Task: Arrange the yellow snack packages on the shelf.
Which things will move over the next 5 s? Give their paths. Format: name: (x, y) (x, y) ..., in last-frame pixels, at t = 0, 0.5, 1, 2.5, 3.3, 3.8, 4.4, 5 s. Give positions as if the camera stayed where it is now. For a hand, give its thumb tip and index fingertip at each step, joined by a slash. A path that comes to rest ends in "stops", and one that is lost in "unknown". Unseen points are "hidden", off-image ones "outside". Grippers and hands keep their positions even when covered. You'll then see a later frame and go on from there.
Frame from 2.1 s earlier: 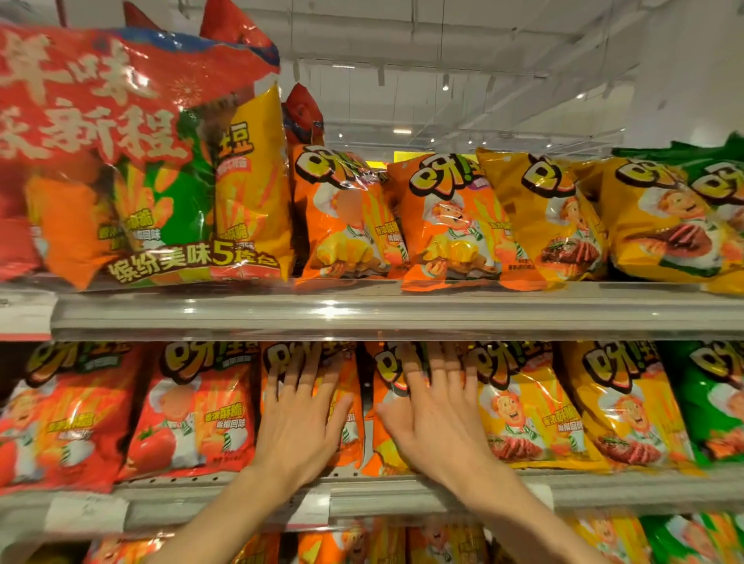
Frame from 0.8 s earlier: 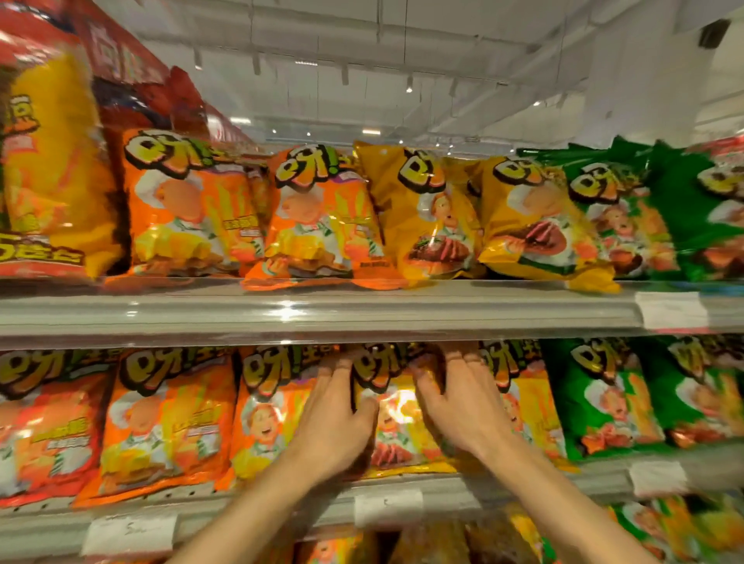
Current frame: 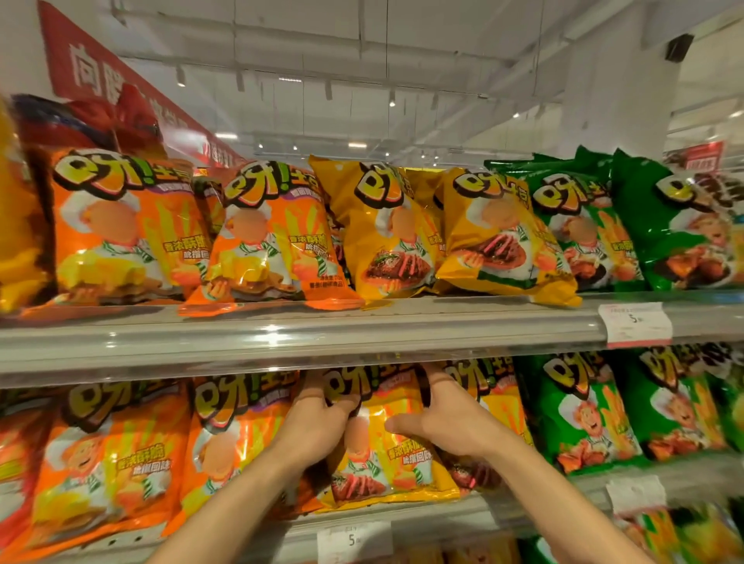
yellow potato stick bag: (378, 436) (378, 436) (362, 436) (378, 429) stops
yellow potato stick bag: (494, 413) (494, 413) (494, 413) (484, 424) (479, 421) (473, 421) (494, 418) (508, 416)
green potato stick bag: (585, 413) (585, 413) (585, 413) (585, 413) (585, 413) (585, 413) (567, 410) (573, 412)
left hand: (353, 393)/(345, 388) (355, 397)/(341, 391) (286, 423)/(277, 397) (494, 409)/(469, 407) (407, 408)/(389, 386) (405, 411)/(385, 377) (567, 403)/(555, 375) (584, 399)/(569, 346)
right hand: (384, 419)/(406, 379) (385, 423)/(401, 363) (344, 420)/(377, 421) (505, 431)/(504, 358) (469, 406)/(473, 389) (449, 405)/(449, 385) (601, 378)/(591, 353) (611, 403)/(602, 337)

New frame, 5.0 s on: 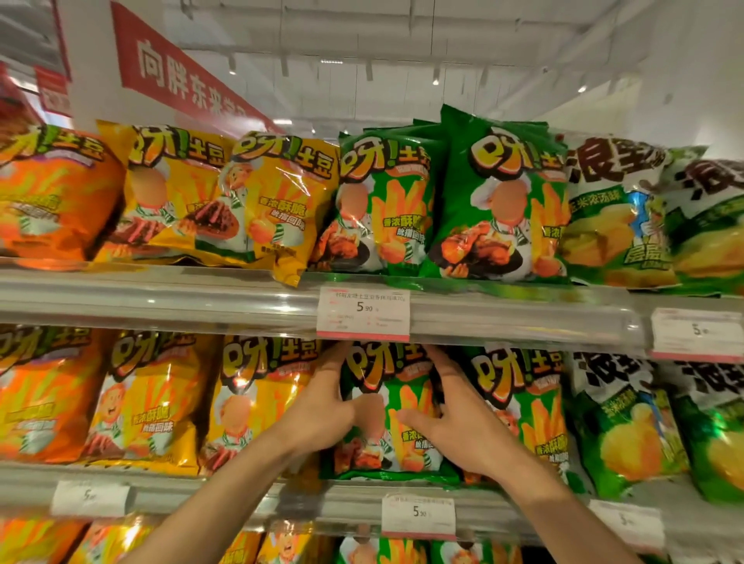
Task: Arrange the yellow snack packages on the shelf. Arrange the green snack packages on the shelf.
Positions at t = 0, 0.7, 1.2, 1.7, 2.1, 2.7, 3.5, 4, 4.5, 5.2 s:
yellow potato stick bag: (256, 401) (276, 406) (248, 405) stops
green potato stick bag: (529, 413) (529, 413) (529, 413) (498, 415) (503, 413) (493, 415) (525, 412) stops
green and white turtle chip bag: (628, 421) (628, 421) (628, 421) (628, 421) (628, 421) (628, 421) (611, 419) (599, 422) (606, 427) (629, 422)
left hand: (378, 399)/(369, 337) (290, 383)/(287, 351) (329, 384)/(325, 356) (506, 398)/(481, 339) (519, 407)/(489, 339) (426, 394)/(410, 353) (568, 409)/(550, 381) (644, 402)/(614, 350) (657, 410)/(592, 347) (654, 413)/(632, 346)
right hand: (395, 407)/(422, 332) (351, 394)/(371, 389) (397, 383)/(415, 351) (543, 405)/(559, 343) (537, 413)/(556, 360) (508, 391)/(521, 353) (634, 398)/(643, 358) (662, 414)/(646, 359) (677, 418)/(659, 354) (666, 416)/(660, 356)

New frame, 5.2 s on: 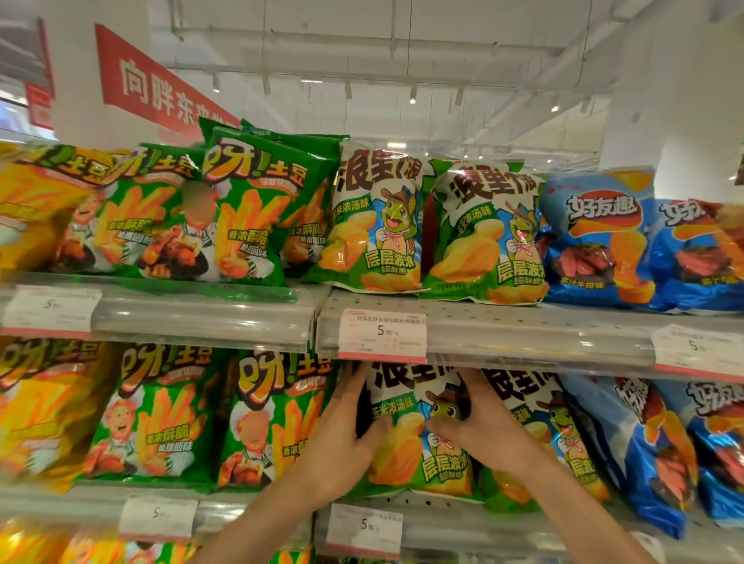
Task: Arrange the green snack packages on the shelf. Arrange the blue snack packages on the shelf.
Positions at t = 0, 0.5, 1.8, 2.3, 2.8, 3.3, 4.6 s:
green and white turtle chip bag: (413, 428) (403, 424) (389, 424) (389, 424) (389, 424) (413, 429) (397, 429)
green and white turtle chip bag: (537, 436) (537, 436) (525, 440) (527, 441) (516, 438) (515, 433) (524, 429)
blue potato chip bag: (639, 448) (639, 448) (639, 448) (639, 448) (639, 448) (639, 448) (623, 445)
left hand: (395, 416)/(380, 349) (317, 413)/(316, 365) (542, 432)/(495, 366) (538, 443)/(491, 365) (500, 426)/(487, 356) (439, 410)/(428, 373) (657, 447)/(639, 388)
right hand: (424, 421)/(438, 361) (375, 412)/(390, 371) (560, 425)/(570, 364) (559, 462)/(559, 372) (537, 440)/(543, 380) (530, 440)/(547, 394) (669, 437)/(671, 381)

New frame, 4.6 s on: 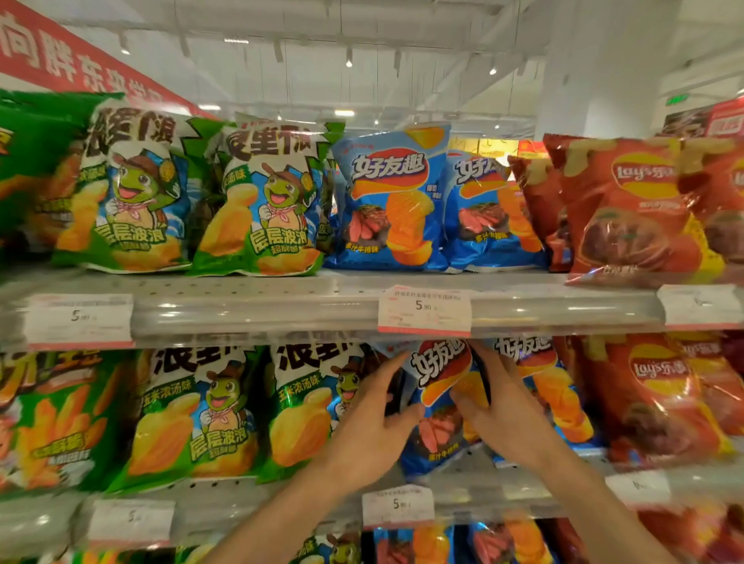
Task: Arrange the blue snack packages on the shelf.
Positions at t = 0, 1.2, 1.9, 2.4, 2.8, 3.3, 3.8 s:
green and white turtle chip bag: (314, 401) (314, 401) (330, 402) (321, 400) (325, 400) (315, 403) (315, 403)
blue potato chip bag: (546, 393) (546, 393) (546, 393) (546, 393) (546, 393) (532, 397) (534, 397)
left hand: (423, 405)/(414, 349) (433, 397)/(407, 341) (354, 380)/(350, 349) (348, 397)/(335, 353) (347, 395)/(336, 351) (519, 403)/(506, 368) (528, 400)/(520, 350)
right hand: (453, 392)/(464, 338) (448, 404)/(456, 337) (426, 385)/(442, 335) (384, 383)/(392, 339) (393, 377)/(395, 335) (542, 385)/(539, 347) (549, 384)/(552, 339)

